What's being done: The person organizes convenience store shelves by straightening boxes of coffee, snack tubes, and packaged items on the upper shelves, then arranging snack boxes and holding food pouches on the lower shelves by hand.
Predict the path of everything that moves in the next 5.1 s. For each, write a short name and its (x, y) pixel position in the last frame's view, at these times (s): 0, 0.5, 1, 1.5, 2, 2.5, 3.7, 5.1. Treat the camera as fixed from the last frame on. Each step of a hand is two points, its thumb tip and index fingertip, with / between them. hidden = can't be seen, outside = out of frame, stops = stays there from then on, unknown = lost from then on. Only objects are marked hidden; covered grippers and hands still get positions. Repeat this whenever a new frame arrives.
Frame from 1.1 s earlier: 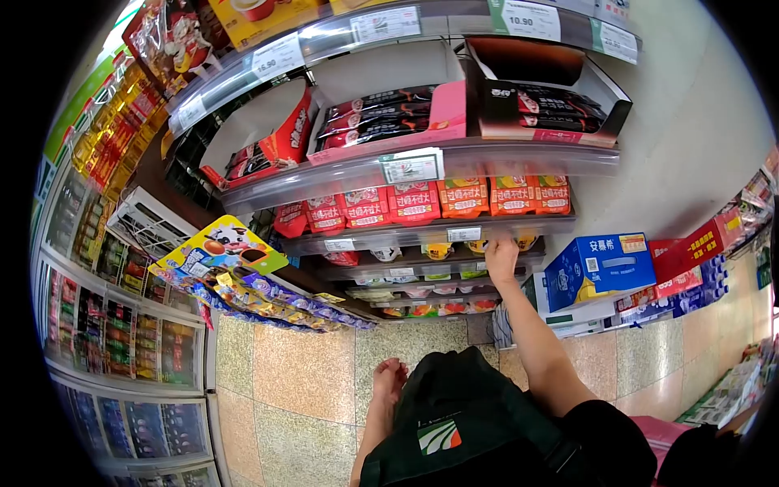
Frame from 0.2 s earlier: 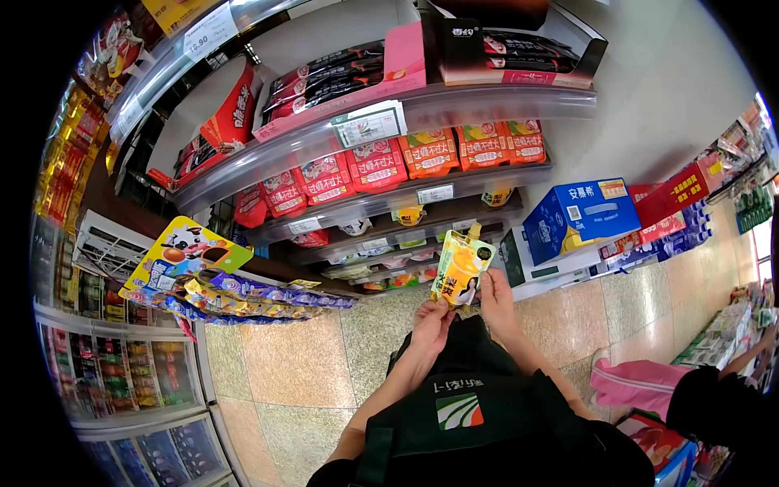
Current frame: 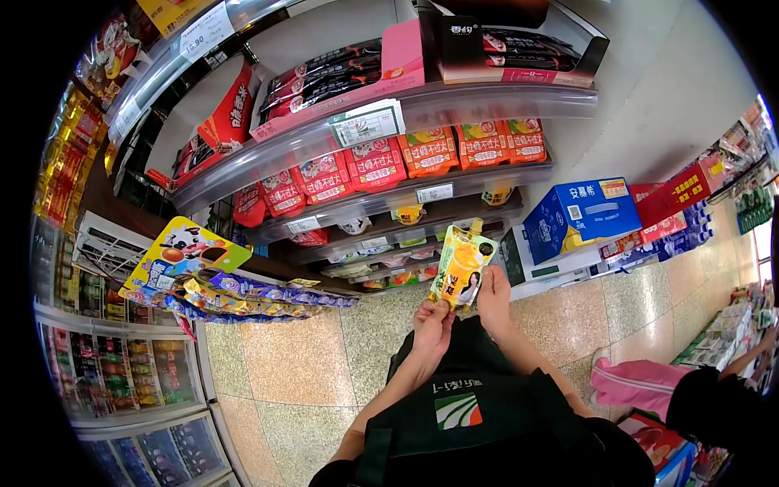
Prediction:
yellow pear drink spout pouch: (463, 265) (465, 266) (471, 263) (468, 270) (457, 217) (456, 206) hidden (452, 205)
yellow pear drink spout pouch: (409, 214) (409, 214) (409, 214) (409, 214) (409, 214) (409, 214) hidden (432, 275)
left hand: (442, 300)/(437, 308) (446, 303)/(439, 310) (453, 301)/(448, 304) (448, 276)/(450, 278) (433, 217)/(435, 219) (408, 264)/(411, 261) (381, 201)/(382, 202) (408, 277)/(411, 285)
right hand: (484, 268)/(476, 272) (489, 251)/(479, 255) (499, 247)/(487, 247) (487, 252)/(483, 260) (474, 193)/(470, 201) (471, 189)/(466, 190) (420, 194)/(423, 183) (451, 264)/(446, 268)

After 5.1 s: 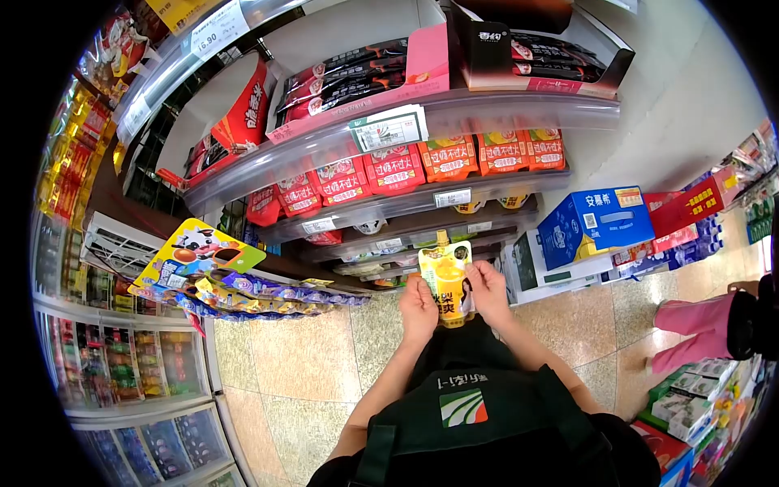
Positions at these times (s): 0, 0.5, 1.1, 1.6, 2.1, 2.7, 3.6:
yellow pear drink spout pouch: (447, 280) (430, 257) (425, 220) stops
left hand: (423, 281)/(426, 289) (406, 258)/(413, 266) (402, 193)/(396, 192) (401, 206)/(397, 202) (374, 238)/(378, 236) (353, 222)/(354, 223) (303, 239)/(298, 239)
right hand: (466, 269)/(461, 273) (452, 258)/(452, 262) (446, 205)/(443, 203) (445, 210)/(444, 210) (447, 228)/(447, 222) (389, 219)/(388, 220) (329, 236)/(331, 230)

